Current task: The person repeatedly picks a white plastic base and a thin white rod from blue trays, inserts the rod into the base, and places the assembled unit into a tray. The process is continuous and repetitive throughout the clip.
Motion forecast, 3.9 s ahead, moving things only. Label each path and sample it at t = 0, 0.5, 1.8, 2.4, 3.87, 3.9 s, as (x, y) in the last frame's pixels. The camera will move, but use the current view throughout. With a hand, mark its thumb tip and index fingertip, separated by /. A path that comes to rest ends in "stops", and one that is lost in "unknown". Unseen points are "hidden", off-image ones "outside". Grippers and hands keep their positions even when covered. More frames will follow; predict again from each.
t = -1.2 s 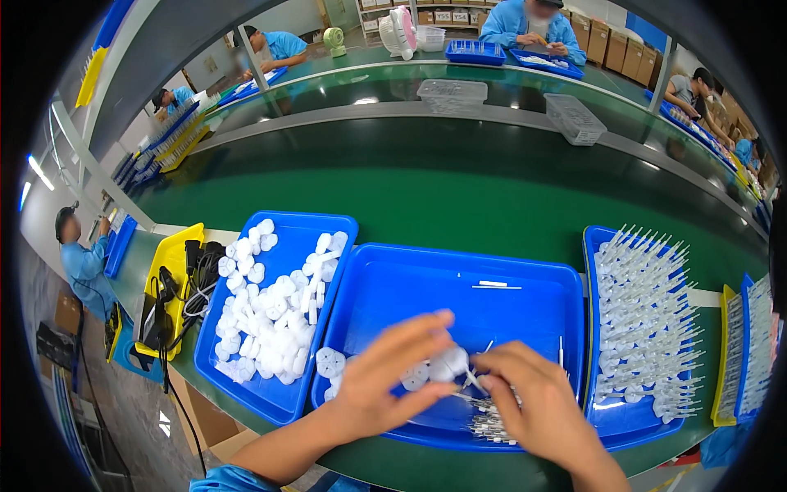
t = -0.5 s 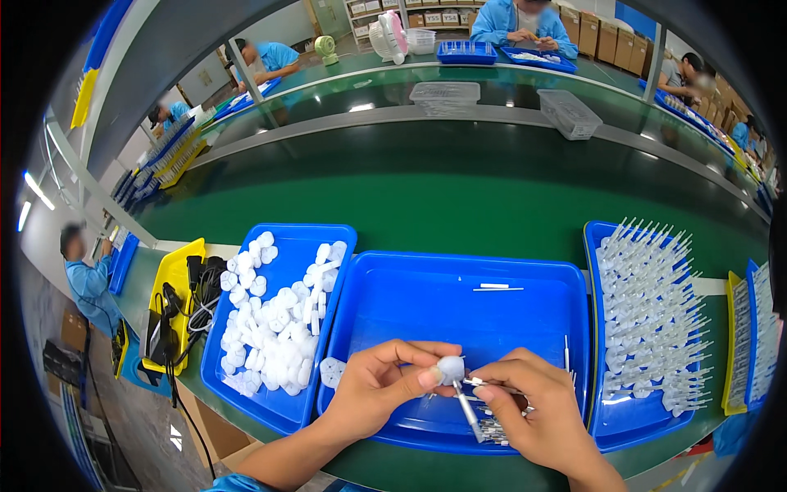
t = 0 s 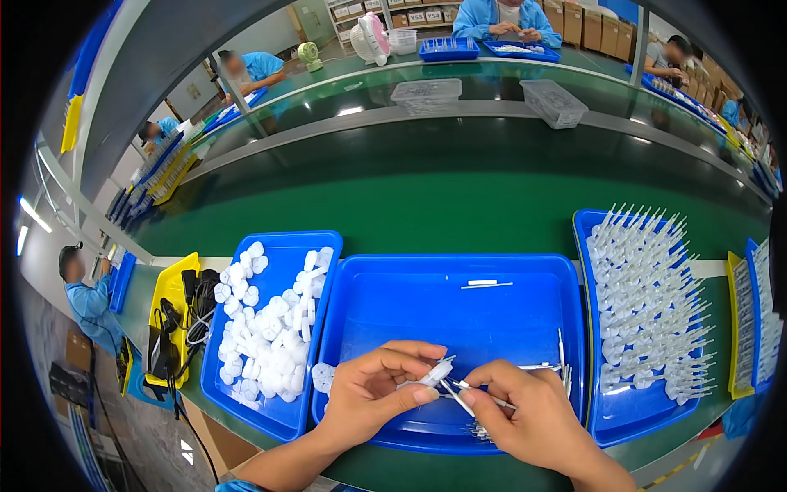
white round plastic base: (437, 373) (444, 383) (446, 389) (409, 361) (441, 384) (440, 385)
thin white rod: (460, 400) hidden hidden (427, 386) (461, 418) (460, 418)
thin white rod: (487, 395) (464, 388) hidden (437, 380) hidden hidden
left hand: (427, 393)/(428, 370) (437, 405)/(444, 382) (446, 411)/(455, 388) (409, 377)/(395, 338) (434, 409)/(436, 385) (434, 411)/(437, 387)
right hand: (469, 397)/(473, 391) (466, 397)/(476, 391) (468, 396)/(467, 385) (453, 392)/(449, 374) (463, 399)/(472, 388) (463, 400)/(472, 389)

